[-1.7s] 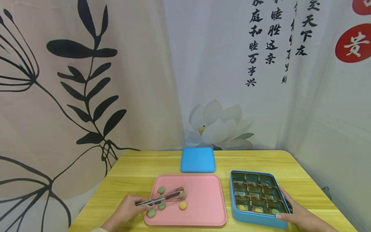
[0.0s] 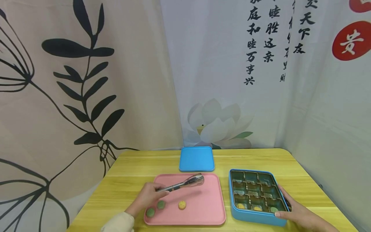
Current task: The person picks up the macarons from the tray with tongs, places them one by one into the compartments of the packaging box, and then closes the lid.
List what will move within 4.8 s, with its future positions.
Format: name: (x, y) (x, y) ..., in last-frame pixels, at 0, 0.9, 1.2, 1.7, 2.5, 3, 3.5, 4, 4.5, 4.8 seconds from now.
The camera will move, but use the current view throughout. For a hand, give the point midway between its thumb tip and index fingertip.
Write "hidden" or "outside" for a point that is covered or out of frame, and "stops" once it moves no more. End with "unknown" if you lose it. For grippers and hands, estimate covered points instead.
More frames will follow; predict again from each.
metal tongs: (180, 185) (212, 178) (218, 180) (222, 183) (223, 182) (216, 177) (199, 172) (181, 174) (169, 182) (165, 185)
yellow macaron: (199, 181) (230, 176) (236, 178) (240, 182) (239, 194) stops
left hand: (166, 192) (196, 184) (202, 186) (205, 188) (207, 187) (201, 181) (185, 177) (167, 179) (154, 187) (150, 191)

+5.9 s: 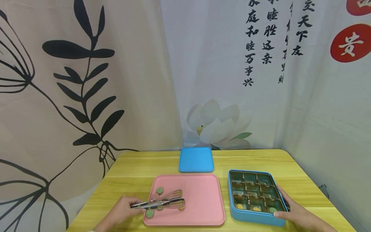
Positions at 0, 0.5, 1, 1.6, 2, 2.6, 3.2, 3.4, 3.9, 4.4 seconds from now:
metal tongs: (158, 203) (158, 205) (158, 202) (160, 199) (163, 196) (172, 189) (185, 180) (189, 178) (203, 177) (219, 174)
yellow macaron: (181, 206) (181, 206) (179, 200) (181, 197) (184, 195) (193, 187) (204, 177) (209, 177) (222, 174) (239, 173)
left hand: (142, 208) (143, 210) (143, 208) (145, 206) (149, 203) (158, 195) (170, 186) (175, 185) (188, 182) (204, 180)

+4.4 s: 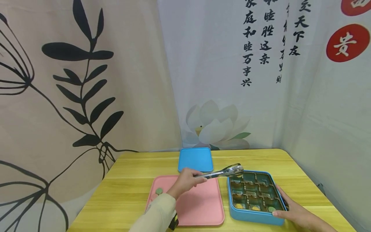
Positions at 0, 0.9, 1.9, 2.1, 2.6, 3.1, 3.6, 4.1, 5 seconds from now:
metal tongs: (219, 174) (235, 182) (234, 183) (233, 183) (230, 181) (222, 180) (212, 176) (195, 174) (166, 179)
yellow macaron: (238, 173) (254, 182) (250, 193) stops
left hand: (203, 180) (217, 188) (217, 189) (217, 189) (214, 187) (208, 186) (197, 181) (182, 180) (153, 184)

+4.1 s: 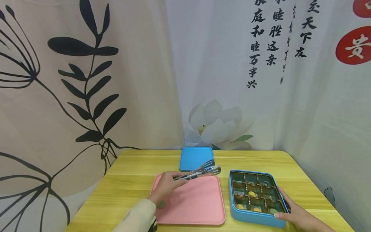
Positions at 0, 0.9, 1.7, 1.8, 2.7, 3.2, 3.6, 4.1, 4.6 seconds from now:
metal tongs: (197, 173) (168, 178) (147, 185) (145, 187) (139, 193) (143, 191) (149, 188) (165, 183) (181, 178)
green macaron: (160, 189) (160, 189) (160, 189) (160, 189) (160, 188) (162, 187) (168, 184) (183, 179) (199, 175)
left hand: (184, 179) (155, 182) (133, 192) (131, 193) (125, 200) (128, 199) (135, 196) (151, 189) (167, 184)

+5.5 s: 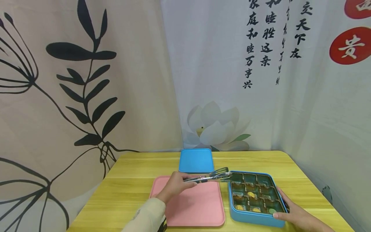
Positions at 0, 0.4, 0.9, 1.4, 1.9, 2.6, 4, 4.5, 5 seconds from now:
metal tongs: (208, 178) (222, 179) (239, 181) (248, 183) (247, 181) (233, 176) (197, 172) (181, 174) (166, 179)
green macaron: (225, 175) (241, 177) (259, 180) (269, 184) (267, 196) stops
left hand: (193, 183) (207, 183) (221, 186) (231, 187) (230, 186) (217, 182) (183, 177) (166, 179) (152, 184)

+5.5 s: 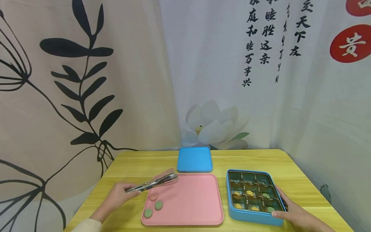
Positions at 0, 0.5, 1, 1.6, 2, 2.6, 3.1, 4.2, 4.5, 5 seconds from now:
metal tongs: (151, 184) (143, 193) (136, 200) (135, 206) (135, 205) (138, 201) (146, 194) (178, 175) (185, 172) (202, 169)
green macaron: (158, 205) (158, 205) (158, 205) (158, 205) (157, 201) (159, 197) (167, 190) (198, 173) (204, 169) (221, 168)
left hand: (137, 191) (128, 200) (119, 205) (117, 211) (119, 210) (121, 208) (130, 201) (164, 180) (171, 177) (187, 175)

